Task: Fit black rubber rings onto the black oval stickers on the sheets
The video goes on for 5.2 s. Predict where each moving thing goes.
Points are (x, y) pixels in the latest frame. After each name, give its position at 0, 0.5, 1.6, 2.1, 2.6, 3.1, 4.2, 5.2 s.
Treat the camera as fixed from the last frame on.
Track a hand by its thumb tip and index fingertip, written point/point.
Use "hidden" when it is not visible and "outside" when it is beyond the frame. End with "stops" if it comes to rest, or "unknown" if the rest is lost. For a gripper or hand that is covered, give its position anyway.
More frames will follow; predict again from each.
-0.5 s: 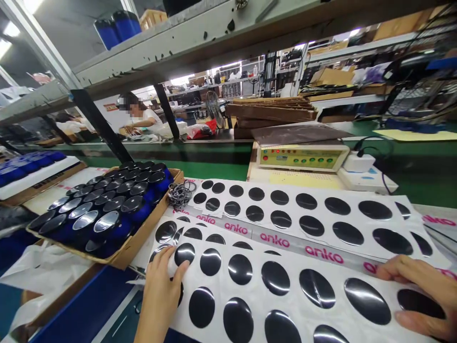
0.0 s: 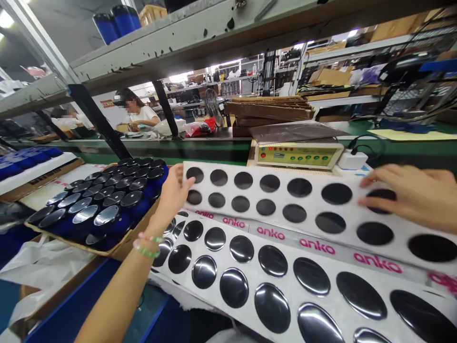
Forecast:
white sheet of black oval stickers: (286, 288) (286, 288) (260, 278) (272, 280) stops
left hand: (191, 181)/(184, 170) (273, 302)/(281, 287) unknown

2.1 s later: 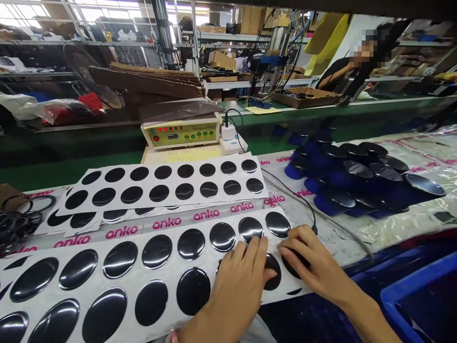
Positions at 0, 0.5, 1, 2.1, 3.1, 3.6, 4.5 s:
handful of black rubber rings: (294, 257) (300, 261) (303, 264) (271, 261) (253, 268) (319, 261) (269, 225)
left hand: (268, 272)/(268, 241) (263, 266)/(267, 261) (262, 269)/(273, 257) (236, 240)/(227, 252) unknown
right hand: (286, 251)/(278, 250) (294, 255)/(290, 259) (295, 260)/(291, 262) (288, 259)/(272, 259) (270, 277)/(246, 227) (286, 246)/(276, 239) (267, 225)/(258, 222)

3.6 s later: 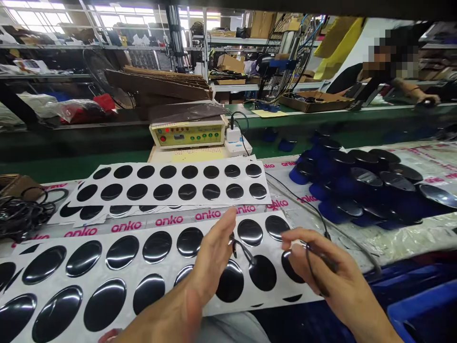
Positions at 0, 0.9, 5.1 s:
handful of black rubber rings: (318, 267) (270, 228) hidden
right hand: (286, 249)/(275, 242) (268, 228)/(259, 224) unknown

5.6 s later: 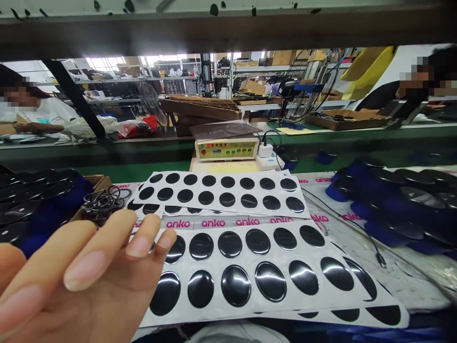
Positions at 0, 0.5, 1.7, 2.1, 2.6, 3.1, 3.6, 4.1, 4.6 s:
handful of black rubber rings: hidden (294, 292) hidden (262, 249) (258, 246) (263, 249) (342, 223) (232, 244) (230, 245)

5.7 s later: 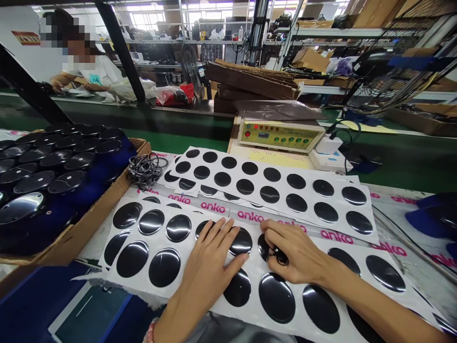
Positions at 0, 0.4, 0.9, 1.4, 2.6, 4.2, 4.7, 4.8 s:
handful of black rubber rings: (279, 255) (280, 258) (317, 319) (289, 304) (277, 286) hidden (234, 242) (227, 237)
left hand: (244, 254)/(242, 229) (243, 253)/(241, 228) (244, 252)/(240, 228) (245, 252)/(241, 228) (211, 244)/(213, 225) (225, 269)/(215, 225) (222, 272)/(199, 217) (223, 273)/(200, 218)
right hand: (276, 252)/(268, 250) (279, 254)/(260, 247) (316, 312)/(293, 295) (286, 299)/(267, 289) (271, 293)/(241, 247) unknown

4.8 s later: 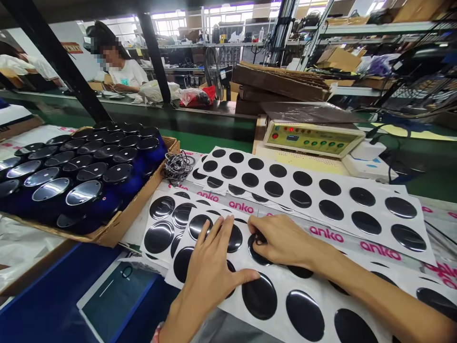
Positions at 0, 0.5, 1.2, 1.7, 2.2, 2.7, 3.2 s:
handful of black rubber rings: (260, 239) (273, 255) (285, 250) (281, 246) (353, 261) (285, 264) (311, 255)
left hand: (256, 274)/(233, 217) (257, 274)/(234, 218) (258, 276)/(235, 221) (256, 274)/(235, 222) (342, 335)/(312, 241) (252, 243)/(261, 234) (315, 289)/(307, 231)
right hand: (265, 243)/(256, 238) (271, 255)/(256, 248) (280, 251)/(274, 250) (280, 251)/(277, 253) (337, 247)/(338, 240) (343, 314)/(277, 232) (297, 203)/(269, 191)

